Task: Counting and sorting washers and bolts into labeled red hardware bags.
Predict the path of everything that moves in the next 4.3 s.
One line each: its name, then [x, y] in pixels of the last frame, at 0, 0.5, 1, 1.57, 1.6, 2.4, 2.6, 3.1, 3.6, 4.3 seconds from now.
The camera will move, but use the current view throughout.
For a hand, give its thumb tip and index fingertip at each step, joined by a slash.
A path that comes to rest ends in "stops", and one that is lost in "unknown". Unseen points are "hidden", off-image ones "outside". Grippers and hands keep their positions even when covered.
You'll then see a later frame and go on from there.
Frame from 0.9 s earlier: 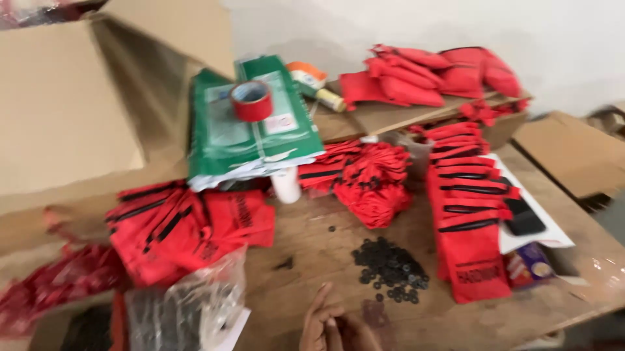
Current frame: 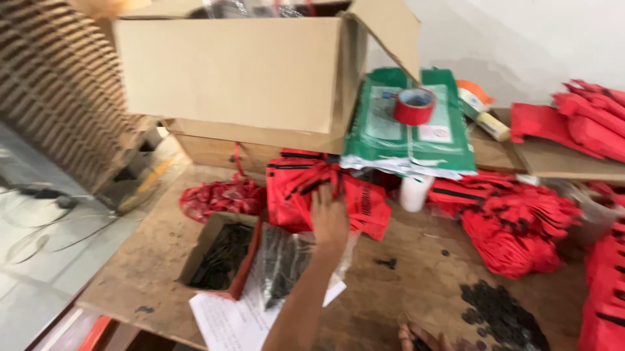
red zippered hardware bag: [324, 198] [367, 234] [414, 344] outside outside outside outside outside outside outside
left hand: [344, 206]/[343, 199] [364, 224]/[365, 223] [373, 347]/[385, 335] outside outside outside outside outside outside outside

